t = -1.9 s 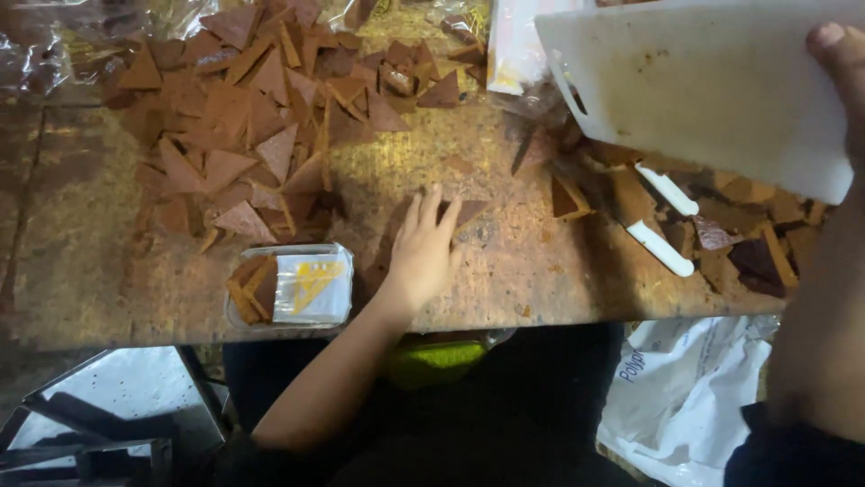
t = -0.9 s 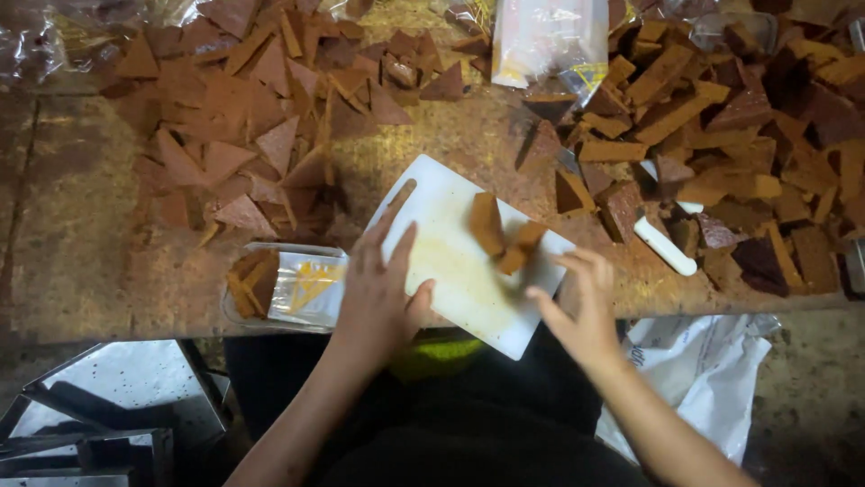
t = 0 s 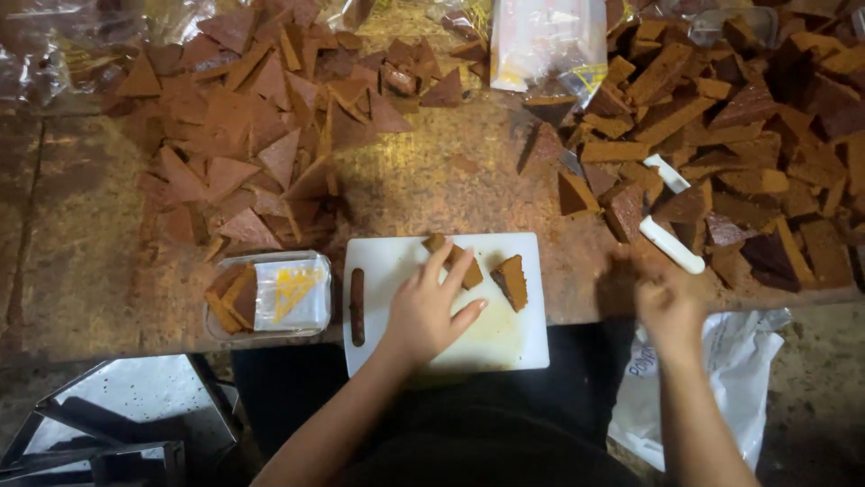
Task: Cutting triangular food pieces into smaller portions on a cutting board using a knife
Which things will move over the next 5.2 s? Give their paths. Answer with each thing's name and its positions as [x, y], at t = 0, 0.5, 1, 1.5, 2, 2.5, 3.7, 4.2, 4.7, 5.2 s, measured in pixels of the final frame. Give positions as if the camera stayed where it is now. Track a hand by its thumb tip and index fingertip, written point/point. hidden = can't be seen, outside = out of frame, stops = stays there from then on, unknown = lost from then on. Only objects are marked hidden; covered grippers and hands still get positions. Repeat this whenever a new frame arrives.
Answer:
white-handled knife: [635, 216] [656, 167] [540, 248] [430, 258] [442, 284] [447, 280] [416, 250] [457, 300] [466, 307] [497, 305]
brown triangular cake piece: [457, 261] [428, 286] [435, 287] [436, 282] [434, 287] [479, 201] [490, 174] stops
brown triangular cake piece: [511, 281] [511, 281] [511, 281] [511, 281] [511, 281] [511, 281] [436, 282] [440, 287] [454, 132] hidden
left hand: [480, 303]/[467, 253] [430, 320]/[432, 284] [447, 310]/[434, 282] [453, 306]/[441, 288] [450, 311]/[440, 290] [481, 261]/[463, 205] [439, 299]/[422, 273] [438, 303]/[428, 283] [482, 189]/[467, 142] [547, 166]/[550, 143]
right hand: [639, 292]/[636, 274] [713, 229]/[717, 192] [543, 325]/[552, 289] [476, 333]/[464, 290] [502, 372]/[483, 336] [486, 359]/[471, 320] [456, 315]/[442, 268] [516, 388]/[501, 349] [506, 389]/[494, 351] [524, 393]/[519, 360]

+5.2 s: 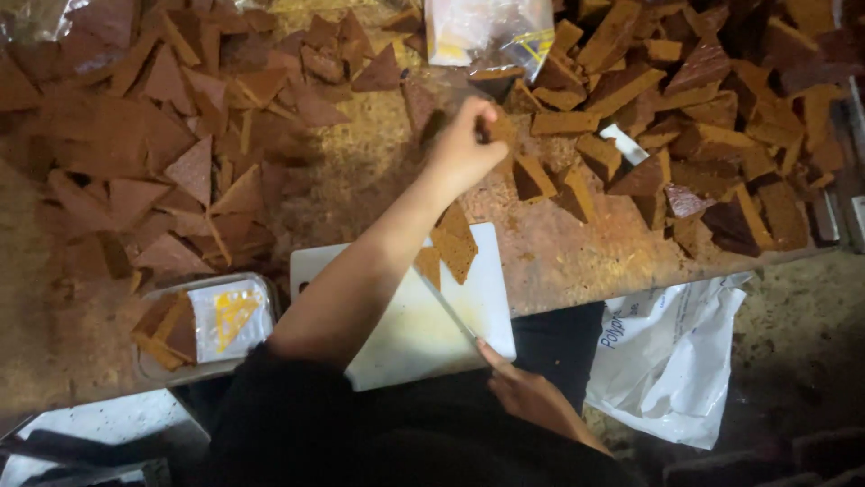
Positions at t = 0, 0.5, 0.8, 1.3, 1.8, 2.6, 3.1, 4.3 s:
white-handled knife: [453, 314] [394, 267] [389, 269] [430, 313] [441, 327] [404, 286] [402, 307] [447, 340]
brown triangular cake piece: [497, 129] [403, 294] [399, 296] [408, 296] [375, 84] stops
brown triangular cake piece: [532, 179] [532, 179] [532, 179] [532, 179] [543, 182] [401, 327] [399, 321] [397, 128]
left hand: [495, 156]/[497, 130] [410, 315]/[394, 294] [413, 311]/[397, 295] [395, 314]/[398, 285] [533, 208]/[543, 155] [393, 318]/[377, 301] [400, 329]/[388, 319] [544, 198]/[596, 162]
right hand: [495, 388]/[488, 355] [435, 339]/[418, 293] [429, 341]/[414, 295] [476, 390]/[463, 347] [479, 387]/[461, 347] [445, 360]/[434, 315] [449, 386]/[437, 341] [477, 387]/[465, 371]

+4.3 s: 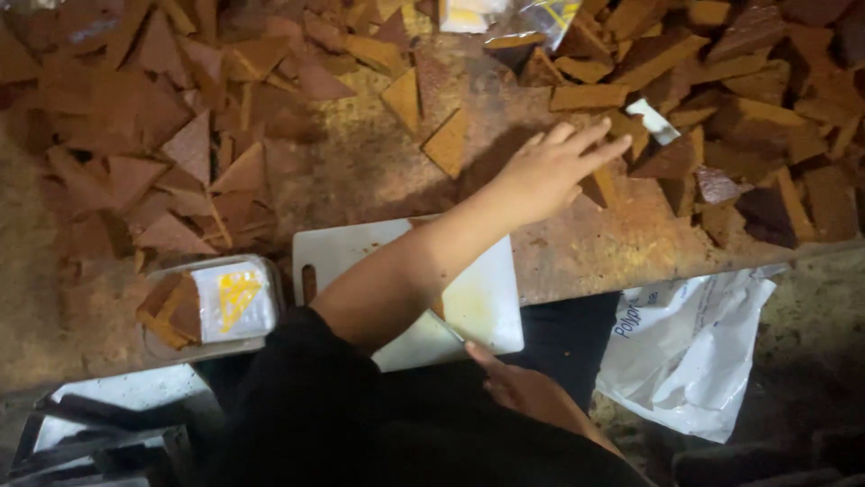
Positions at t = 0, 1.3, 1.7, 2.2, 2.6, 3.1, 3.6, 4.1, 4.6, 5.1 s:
white-handled knife: [450, 329] [446, 260] [405, 250] [450, 303] [447, 308] [454, 323] [454, 327] [452, 304] [396, 267] [392, 262]
brown triangular cake piece: [599, 183] [400, 288] [401, 284] [402, 287] [368, 260] hidden hidden hidden hidden hidden
brown triangular cake piece: hidden [509, 55] [509, 55] [509, 55] [509, 55] [509, 55] [535, 29] [404, 309] [366, 312] [365, 305]
left hand: [558, 182]/[616, 143] [408, 319]/[397, 289] [407, 306]/[390, 287] [404, 314]/[392, 294] [372, 264]/[375, 250] [426, 92]/[399, 18] [527, 57]/[526, 24] [409, 295]/[386, 300] [386, 322]/[375, 314] [386, 320]/[376, 313]
right hand: [480, 378]/[468, 361] [460, 355]/[456, 303] [428, 346]/[414, 295] [486, 392]/[470, 346] [505, 396]/[483, 365] [503, 399]/[487, 354] [505, 400]/[489, 351] [487, 378]/[476, 332] [419, 362]/[407, 309] [405, 353]/[394, 300]

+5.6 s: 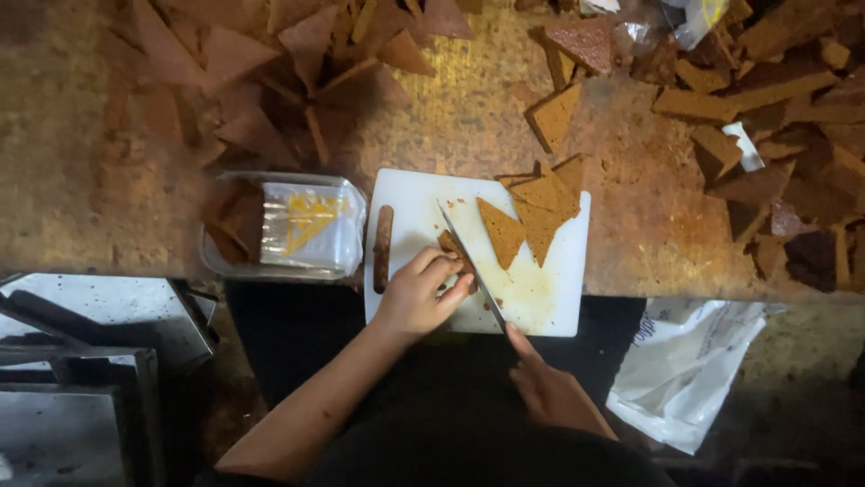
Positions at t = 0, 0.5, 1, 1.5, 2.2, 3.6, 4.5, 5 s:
white-handled knife: [478, 277] [493, 301] [475, 283] [611, 271] [639, 209] [640, 200] [463, 235] [499, 300]
brown triangular cake piece: [456, 257] [458, 256] [479, 258] [471, 266] hidden hidden hidden hidden
brown triangular cake piece: hidden hidden hidden hidden hidden [475, 253] [470, 273] [470, 276]
left hand: [470, 276]/[463, 267] [452, 274]/[458, 255] [440, 296]/[447, 305] [470, 272]/[465, 250] [476, 142]/[455, 95] [469, 298]/[491, 256] [477, 281]/[464, 264] [476, 287]/[463, 269]
right hand: [514, 372]/[511, 323] [530, 396]/[525, 344] [518, 374]/[512, 324] [617, 326]/[644, 285] [705, 363]/[715, 350] [628, 265]/[656, 235] [503, 315]/[498, 265] [545, 369]/[535, 328]

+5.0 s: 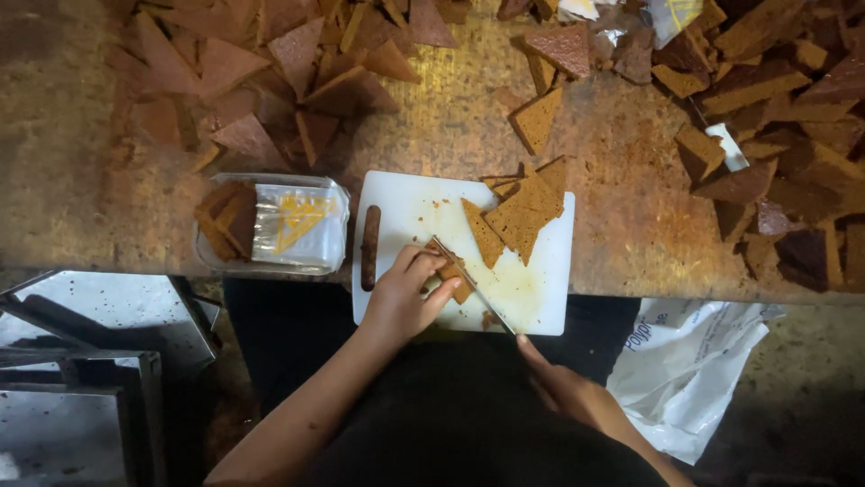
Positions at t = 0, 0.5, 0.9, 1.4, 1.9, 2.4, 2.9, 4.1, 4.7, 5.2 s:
white-handled knife: [487, 300] [476, 298] [666, 216] [796, 39] [587, 144] [434, 238] [425, 244] [624, 232] [634, 237] [649, 220]
brown triangular cake piece: [450, 271] [451, 271] [481, 250] [481, 250] hidden hidden hidden hidden hidden hidden
brown triangular cake piece: hidden hidden hidden hidden [505, 234] [433, 267] [430, 269] [512, 145] hidden hidden
left hand: [455, 282]/[443, 264] [432, 266]/[437, 253] [532, 139]/[530, 83] [453, 231]/[446, 199] [505, 267]/[510, 212] [432, 282]/[415, 259] [438, 279]/[422, 265] [512, 143]/[495, 130] [674, 59]/[694, 40] [601, 145]/[594, 120]
right hand: [528, 366]/[520, 326] [525, 367]/[512, 324] [653, 288]/[665, 290] [751, 82]/[776, 77] [557, 218]/[555, 207] [474, 309]/[481, 296] [469, 318]/[475, 309] [618, 287]/[628, 301] [634, 269]/[622, 267] [642, 253]/[635, 261]

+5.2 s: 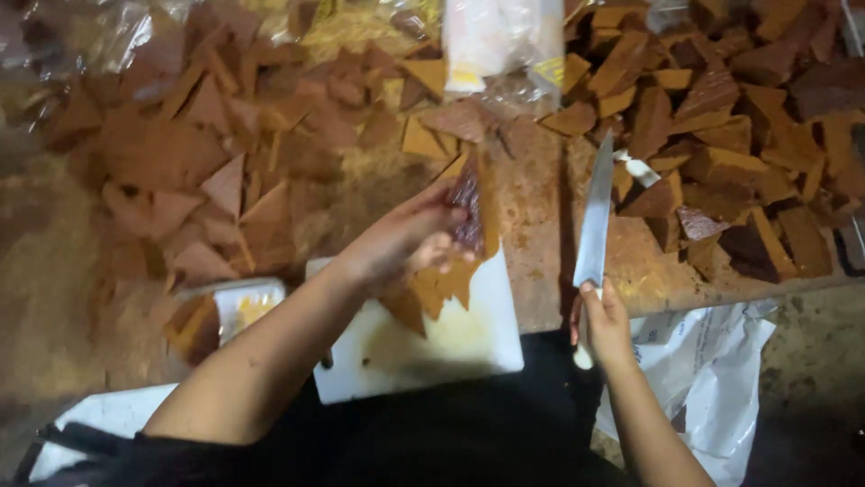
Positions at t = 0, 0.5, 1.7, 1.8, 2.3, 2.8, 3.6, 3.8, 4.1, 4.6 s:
white-handled knife: [592, 250] [440, 337] [403, 324] [414, 323] [412, 325] [375, 327] [416, 362] [390, 340] [464, 244] [493, 214]
brown triangular cake piece: [468, 206] [366, 321] [373, 330] [380, 338] [361, 347] [353, 336] [354, 336] [354, 332] [347, 349] hidden
left hand: [465, 216]/[471, 190] [394, 342]/[362, 320] [372, 362]/[370, 324] [361, 361]/[374, 324] [358, 372]/[348, 341] [356, 343]/[338, 334] [358, 342]/[348, 336] [355, 346]/[347, 337] [343, 366]/[332, 357] [428, 380]/[431, 346]
right hand: [581, 287]/[578, 295] [478, 387]/[481, 382] [452, 398]/[447, 373] [446, 379]/[455, 355] [448, 391]/[456, 370] [414, 387]/[422, 366] [457, 417]/[466, 406] [435, 399]/[442, 385] [482, 315]/[502, 307] [696, 334]/[725, 330]

